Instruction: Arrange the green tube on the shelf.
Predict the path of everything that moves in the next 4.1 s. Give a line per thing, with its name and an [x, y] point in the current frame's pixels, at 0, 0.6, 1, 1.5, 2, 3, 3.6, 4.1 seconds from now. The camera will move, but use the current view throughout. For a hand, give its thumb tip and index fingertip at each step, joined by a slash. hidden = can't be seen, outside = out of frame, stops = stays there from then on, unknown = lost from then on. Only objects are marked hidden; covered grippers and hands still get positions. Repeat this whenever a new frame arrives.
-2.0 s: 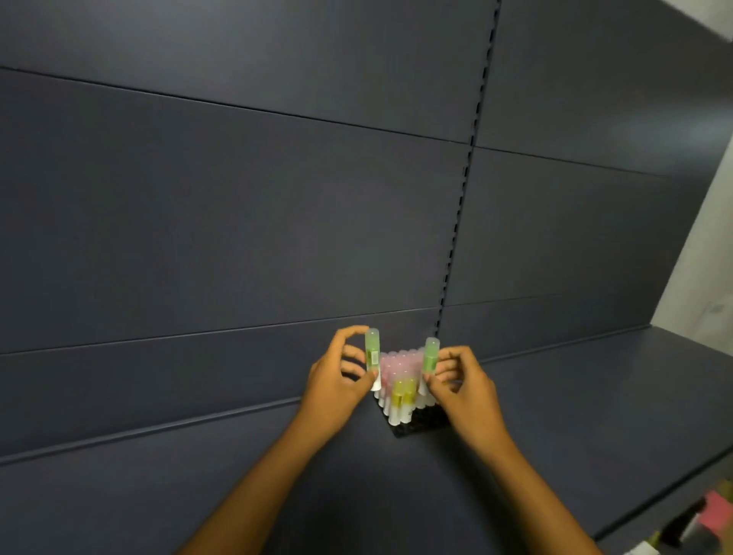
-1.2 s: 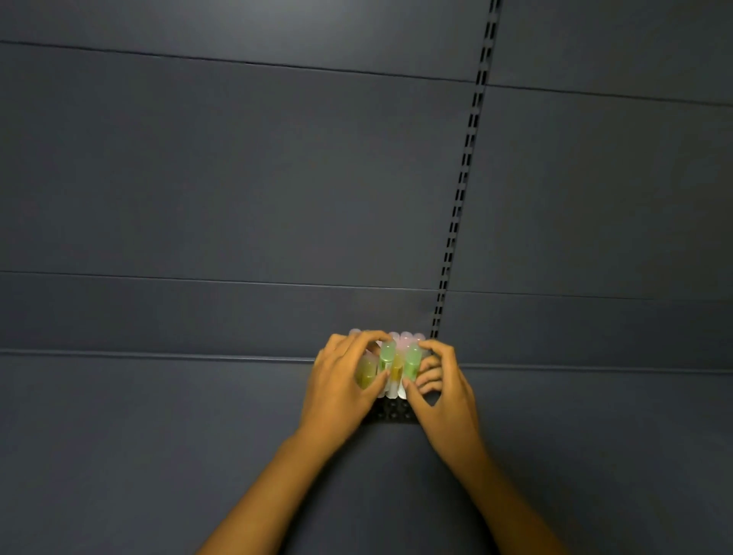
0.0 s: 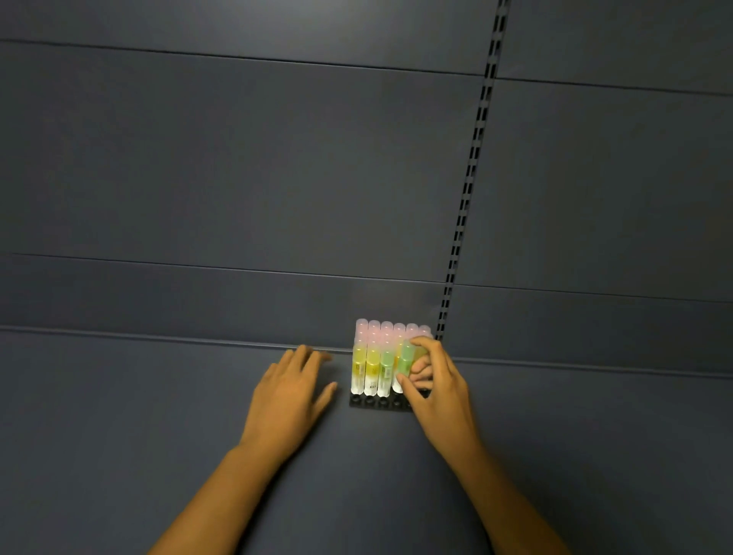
left hand: [334, 385]/[326, 361] [331, 397]/[323, 382] [289, 391]/[279, 368] outside outside outside outside outside
right hand: [400, 376]/[410, 344] [394, 386]/[399, 351] [348, 374]/[354, 349] outside/[17, 386] outside outside outside outside

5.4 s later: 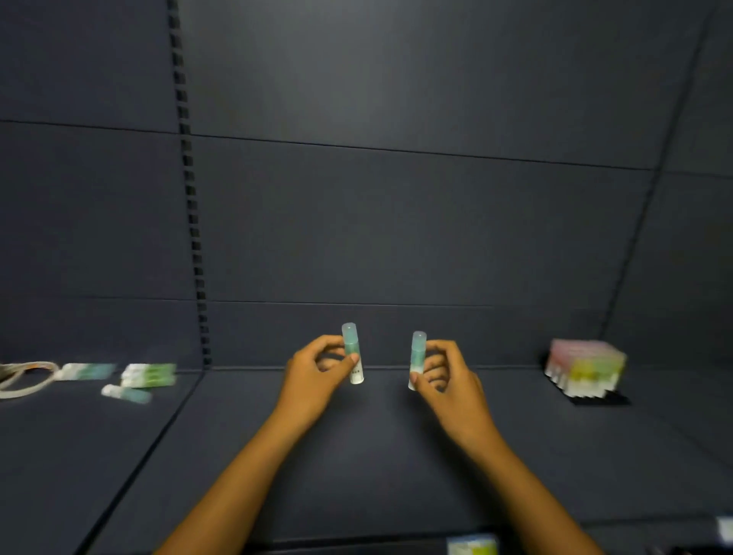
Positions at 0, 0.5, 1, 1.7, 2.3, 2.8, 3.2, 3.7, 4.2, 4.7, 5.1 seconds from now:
blue-green tube with white base: [353, 352] [536, 366] [605, 343] [633, 359] [635, 374] [626, 380] [637, 380] [638, 383] [638, 383] hidden hidden
blue-green tube with white base: [417, 359] [595, 387] [655, 357] [663, 364] [646, 373] [647, 375] [646, 376] [645, 380] [671, 382] hidden hidden
left hand: [353, 359]/[352, 348] [541, 371]/[538, 344] [609, 348]/[610, 323] [637, 360]/[635, 341] [640, 375]/[632, 356] [630, 376]/[618, 362] [636, 373]/[618, 350] [618, 380]/[602, 358] [553, 408]/[525, 389] [332, 502]/[300, 473] outside/[124, 526]
right hand: [412, 376]/[421, 349] [592, 406]/[602, 377] [649, 370]/[664, 343] [647, 378]/[665, 347] [638, 382]/[639, 355] [635, 384]/[640, 356] [633, 385]/[638, 357] [629, 390]/[633, 362] [585, 401]/[577, 377] [392, 485]/[382, 442] [252, 502]/[248, 460]

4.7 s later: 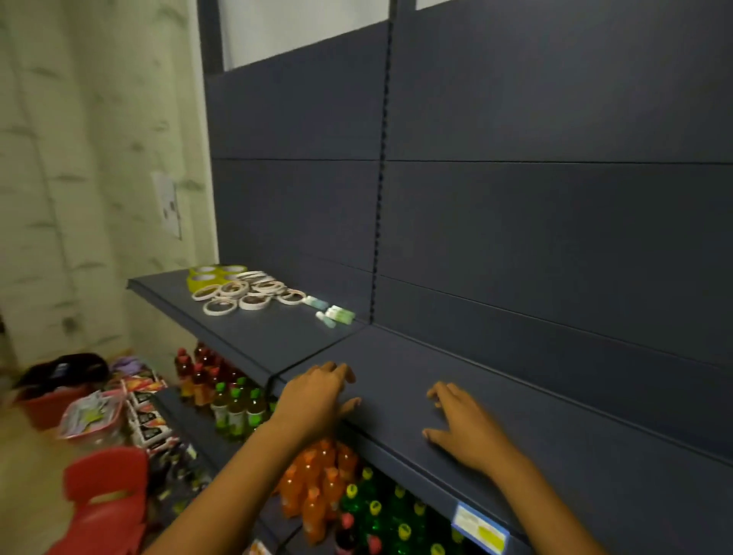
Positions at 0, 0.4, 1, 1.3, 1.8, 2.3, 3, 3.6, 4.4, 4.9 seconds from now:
green tube with white base: [338, 317] [338, 317] [338, 317] [338, 317] [332, 303] [325, 288] [310, 288] [360, 291] [586, 413] outside
green tube with white base: [340, 314] [340, 314] [340, 314] [340, 314] [340, 314] [340, 314] [335, 311] [393, 309] [662, 471] outside
left hand: [363, 396]/[356, 373] [282, 372]/[279, 354] [311, 316]/[311, 308] [330, 313]/[331, 304] [342, 313]/[346, 308] [330, 283]/[328, 281] [310, 282]/[309, 276] [361, 283]/[360, 277] [588, 405]/[585, 387] outside
right hand: [420, 427]/[427, 397] [336, 386]/[343, 363] [340, 331]/[345, 318] [346, 322]/[350, 312] [351, 316]/[356, 308] [349, 315]/[352, 308] [342, 310]/[343, 310] [396, 300]/[398, 298] [664, 466]/[686, 458] outside

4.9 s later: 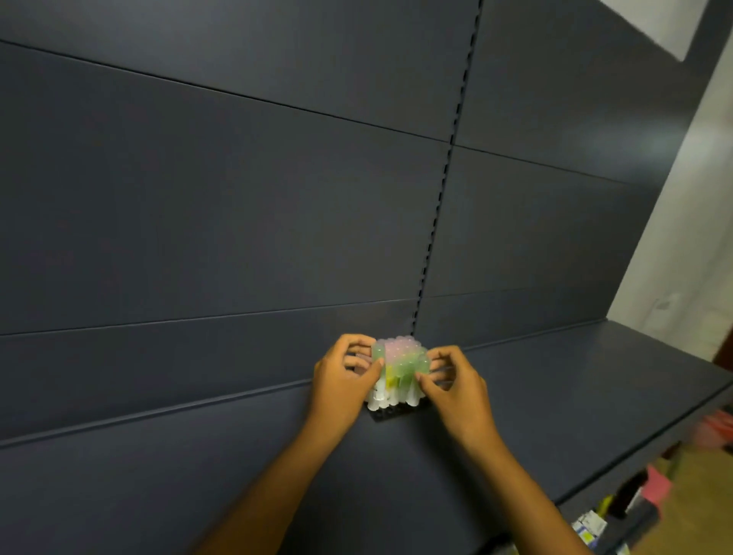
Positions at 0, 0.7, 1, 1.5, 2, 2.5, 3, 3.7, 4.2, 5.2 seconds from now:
green tube with white base: [378, 366] [407, 375] [414, 384] [411, 387] [412, 389] hidden hidden hidden hidden hidden
left hand: [380, 361]/[373, 346] [411, 365]/[409, 352] [417, 374]/[412, 362] [415, 375]/[403, 366] [415, 378]/[404, 368] [399, 394]/[388, 372] [206, 541]/[180, 507] unknown
right hand: [416, 375]/[427, 361] [419, 367]/[429, 351] [418, 378]/[427, 362] [413, 380]/[418, 364] [415, 386]/[418, 369] [416, 384]/[417, 369] [273, 507]/[266, 450] outside outside outside

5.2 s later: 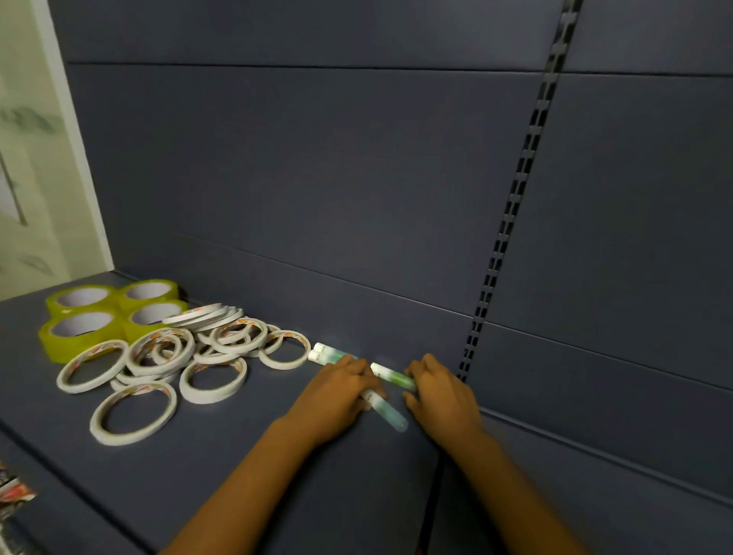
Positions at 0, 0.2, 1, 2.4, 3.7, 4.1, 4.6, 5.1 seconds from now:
blue-green tube with white base: [385, 410] [377, 406] [464, 372] outside outside outside outside outside
green tube with white base: [394, 377] [394, 380] [515, 397] outside outside outside outside outside
left hand: [370, 399]/[388, 390] [363, 400]/[375, 393] [465, 399]/[466, 387] outside outside outside outside outside
right hand: [406, 383]/[410, 372] [405, 381]/[410, 374] [520, 394]/[530, 387] unknown

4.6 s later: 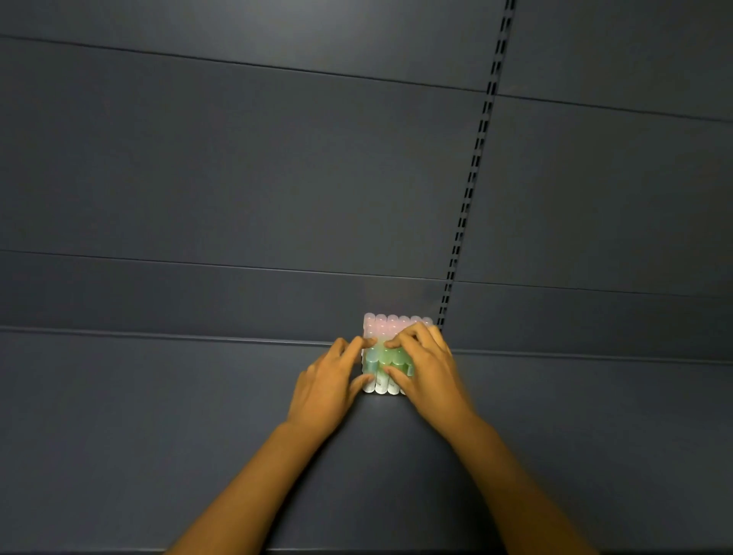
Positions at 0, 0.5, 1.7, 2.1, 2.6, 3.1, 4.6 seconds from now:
left hand: [375, 375]/[372, 344] [336, 380]/[332, 349] outside outside outside outside outside
right hand: [386, 370]/[388, 348] [390, 366]/[389, 341] outside outside outside outside outside

